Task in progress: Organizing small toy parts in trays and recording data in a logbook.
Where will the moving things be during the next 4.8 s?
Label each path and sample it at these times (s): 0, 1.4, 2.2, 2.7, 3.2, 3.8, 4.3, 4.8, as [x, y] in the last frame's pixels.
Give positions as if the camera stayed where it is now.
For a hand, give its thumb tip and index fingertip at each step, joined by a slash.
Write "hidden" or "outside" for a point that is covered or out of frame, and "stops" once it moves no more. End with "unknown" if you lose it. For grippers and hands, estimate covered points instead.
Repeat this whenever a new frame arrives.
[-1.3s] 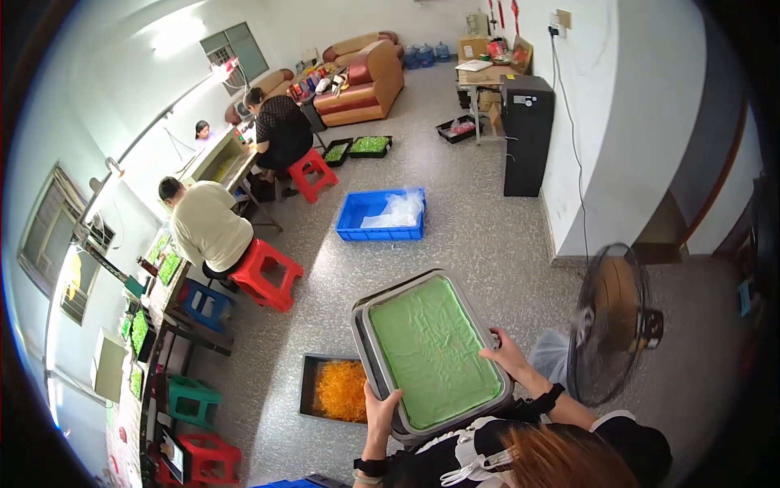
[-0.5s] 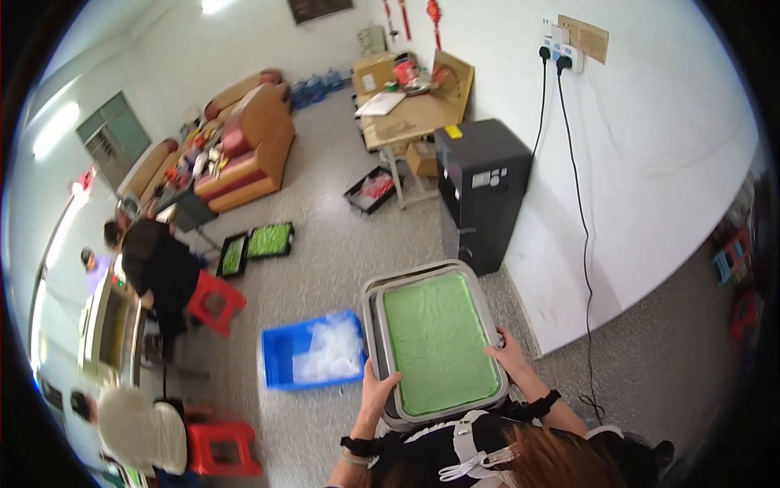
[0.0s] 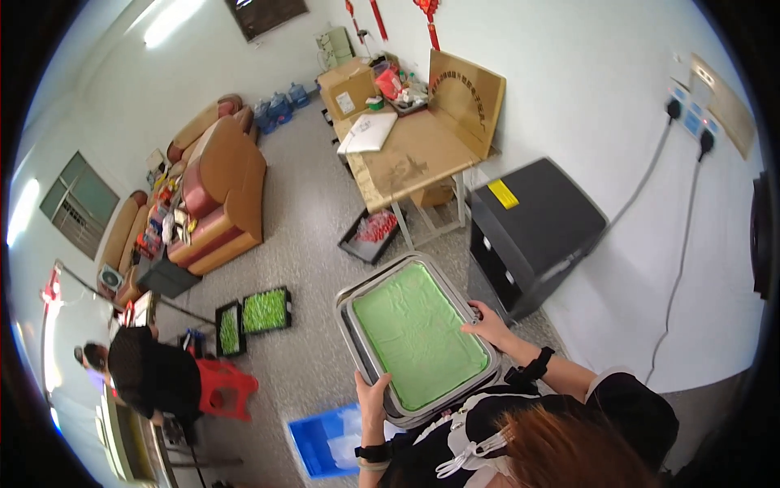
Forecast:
stack of metal trays with green liner: [417, 337] [411, 147] hidden hidden hidden hidden hidden hidden
pen: [475, 314] [435, 242] [361, 442] hidden hidden outside hidden hidden
left hand: [388, 377]/[371, 365] [397, 201]/[406, 202] [451, 396]/[455, 403] outside outside unknown
right hand: [462, 331]/[468, 305] [434, 240]/[441, 240] [368, 443]/[370, 436] outside outside unknown

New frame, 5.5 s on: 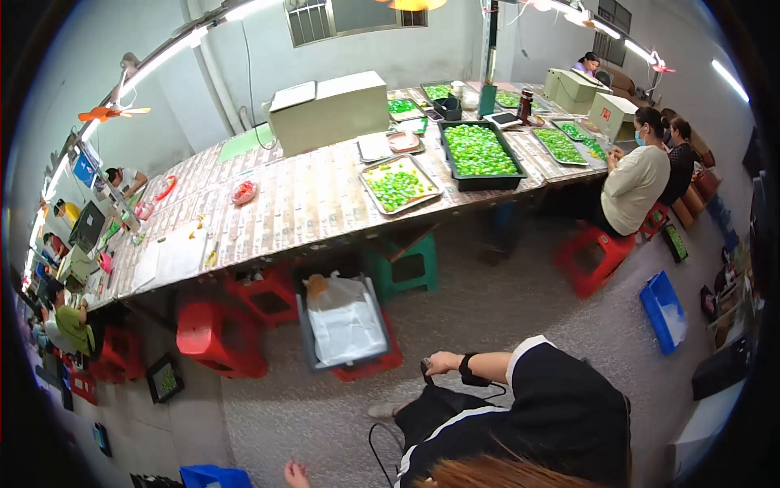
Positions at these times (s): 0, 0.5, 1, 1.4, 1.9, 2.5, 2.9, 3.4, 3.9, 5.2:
pen: [427, 371] [337, 390] hidden hidden hidden [139, 307] [144, 296] [149, 293] [145, 291] [118, 268]
blue printed sheet with white back: hidden hidden hidden hidden hidden [151, 251] [151, 251] [151, 251] [152, 248] [121, 234]
left hand: [298, 452]/[294, 447] [241, 422]/[244, 421] [186, 438]/[188, 435] [170, 445]/[173, 445] [148, 427]/[151, 428] [120, 331]/[124, 331] [137, 295]/[142, 292] [158, 281]/[160, 288] [150, 273]/[156, 273] [116, 246]/[118, 249]
right hand: [427, 374]/[439, 372] [321, 378]/[333, 376] [263, 368]/[269, 364] [169, 386]/[166, 389] [127, 328]/[129, 327] [137, 302]/[140, 300] [143, 292]/[146, 289] [148, 290]/[153, 287] [146, 288]/[150, 280] [117, 253]/[123, 255]

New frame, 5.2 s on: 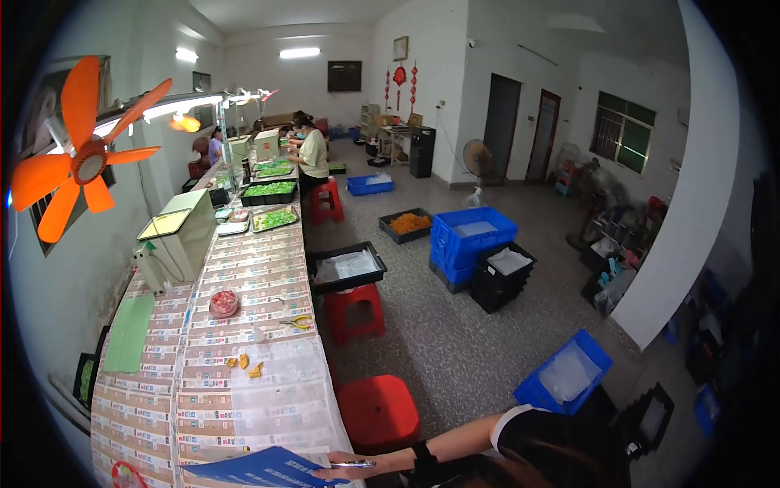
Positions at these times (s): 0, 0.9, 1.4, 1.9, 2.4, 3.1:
pen: [351, 465] [334, 441] [369, 415] [334, 422] hidden hidden
green and white logbook: hidden hidden [275, 390] [243, 406] [280, 365] outside
blue printed sheet with white back: [266, 470] [270, 448] [273, 459] [254, 480] outside outside
left hand: outside/[306, 484] [285, 487]/[286, 466] outside/[306, 467] outside/[290, 483] outside outside
right hand: [317, 477]/[313, 478] [303, 439]/[295, 448] [324, 421]/[310, 423] [294, 423]/[280, 431] [302, 367]/[284, 370] [231, 482]/outside

